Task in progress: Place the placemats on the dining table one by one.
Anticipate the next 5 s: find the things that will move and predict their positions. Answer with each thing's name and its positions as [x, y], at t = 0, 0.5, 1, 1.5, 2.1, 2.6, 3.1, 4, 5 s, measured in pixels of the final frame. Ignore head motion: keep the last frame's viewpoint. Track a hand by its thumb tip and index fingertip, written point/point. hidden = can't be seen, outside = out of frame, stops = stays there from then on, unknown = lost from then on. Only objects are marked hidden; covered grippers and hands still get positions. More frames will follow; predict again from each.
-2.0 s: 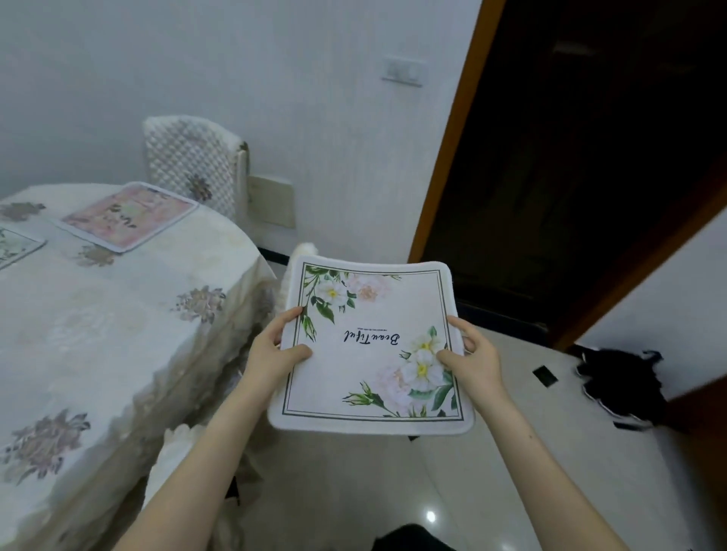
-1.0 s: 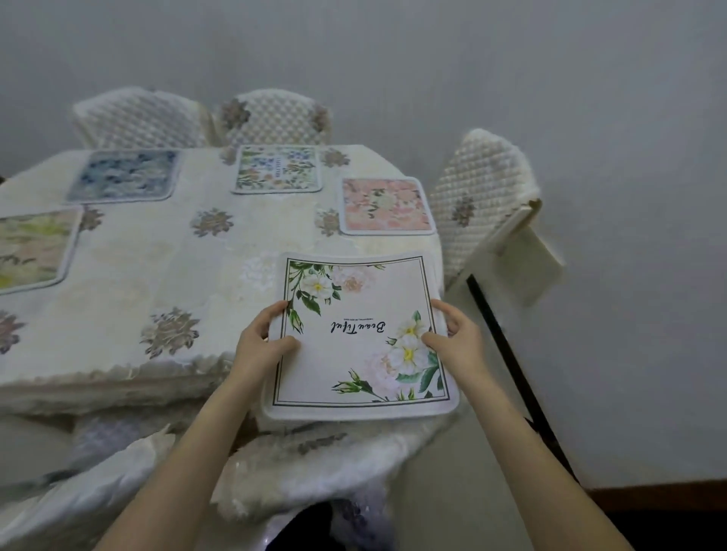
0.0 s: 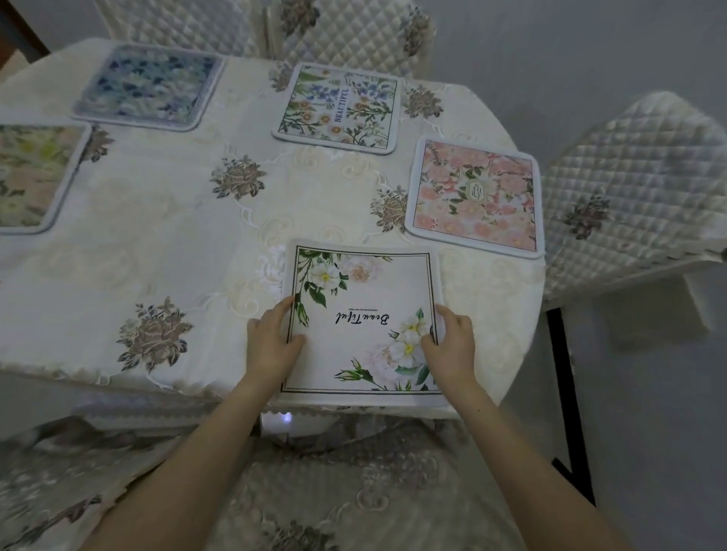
left hand: [298, 333]/[292, 294] [299, 337]/[289, 308] [357, 275]/[355, 251] [323, 277]/[315, 252] [323, 352]/[320, 317] [297, 338]/[305, 317] outside unknown
right hand: [430, 334]/[438, 305] [408, 348]/[417, 318] [362, 277]/[366, 251] [397, 284]/[410, 257] [391, 350]/[398, 318] [400, 338]/[399, 310] outside unknown

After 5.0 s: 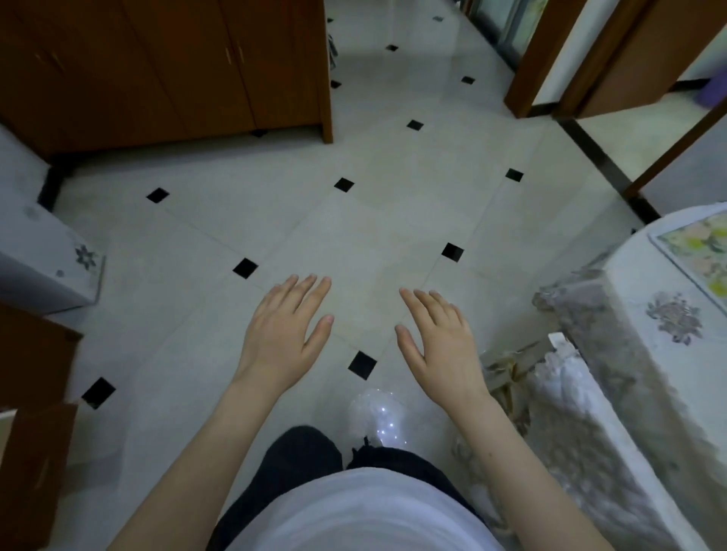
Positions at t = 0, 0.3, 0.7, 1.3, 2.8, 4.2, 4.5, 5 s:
yellow-green floral placemat: [704, 256] [704, 256] [704, 256] [704, 256] [704, 256] outside outside outside
left hand: [326, 313]/[322, 284] [362, 245]/[361, 232] [409, 126]/[416, 123] [556, 98]/[559, 102] outside outside outside outside
right hand: [403, 324]/[406, 292] [414, 254]/[422, 237] [449, 157]/[462, 154] [582, 130]/[596, 130] outside [715, 240]/outside [718, 265]/outside [703, 344]/[721, 375]

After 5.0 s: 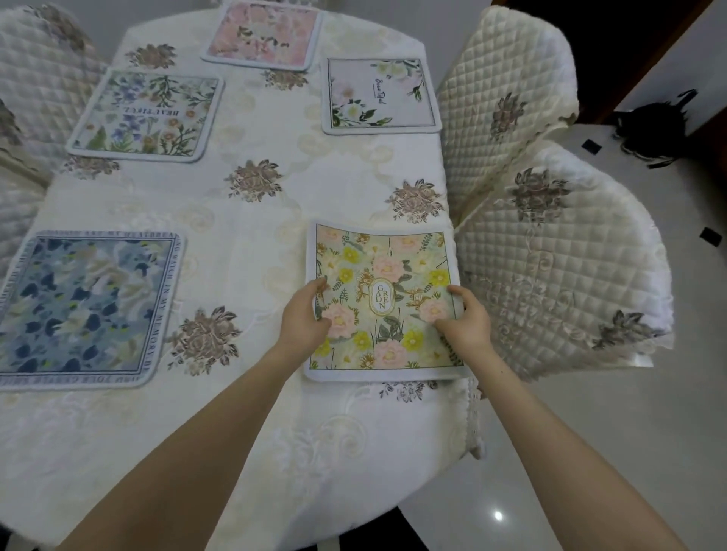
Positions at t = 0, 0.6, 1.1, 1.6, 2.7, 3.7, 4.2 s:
yellow-green floral placemat: [383, 300] [381, 300] [382, 299] [380, 302] [381, 297] [374, 316] [374, 316]
left hand: [326, 323]/[324, 281] [358, 329]/[345, 304] [373, 262]/[366, 236] [338, 270]/[328, 244] [330, 343]/[325, 312] [299, 419]/[313, 371] outside
right hand: [438, 320]/[448, 287] [420, 330]/[422, 303] [374, 251]/[375, 230] [418, 258]/[428, 234] [417, 334]/[422, 302] [409, 430]/[422, 382] outside

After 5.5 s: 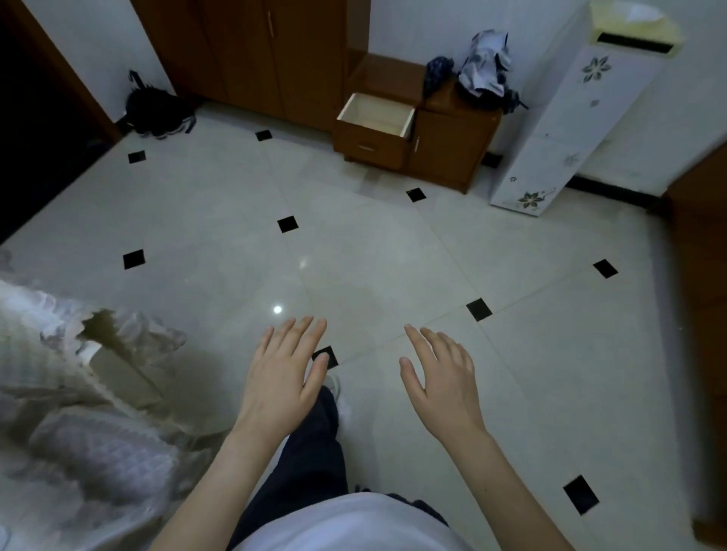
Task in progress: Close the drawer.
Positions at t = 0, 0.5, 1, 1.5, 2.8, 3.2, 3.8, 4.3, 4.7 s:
left hand: [321, 352]/[321, 322] [306, 154]/[310, 146] [344, 95]/[344, 98] [356, 41]/[354, 47] [358, 95]/[360, 92] [361, 128]/[363, 122] [362, 129]/[363, 127] [367, 119]/[370, 100] [372, 114]/[373, 86]
right hand: [408, 359]/[410, 329] [364, 179]/[372, 167] [384, 99]/[388, 95] [395, 47]/[397, 48] [369, 93]/[374, 91] [363, 133]/[367, 130] [364, 132]/[368, 130] [368, 121]/[374, 106] [372, 114]/[382, 95]

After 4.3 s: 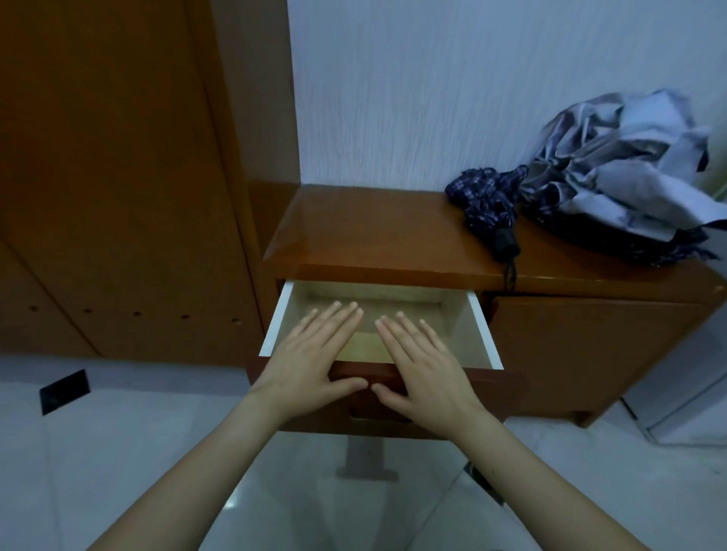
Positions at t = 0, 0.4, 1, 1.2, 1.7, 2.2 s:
wooden drawer with white interior: [381, 347] [381, 331] [383, 333] [378, 321] stops
left hand: [371, 379]/[362, 306] [377, 344]/[357, 257] [379, 285]/[372, 247] [382, 292]/[372, 246] [367, 311]/[367, 251] [364, 303]/[365, 252]
right hand: [371, 380]/[379, 320] [373, 345]/[394, 277] [374, 345]/[398, 274] [371, 315]/[400, 252] [381, 308]/[392, 255] [385, 303]/[393, 257]

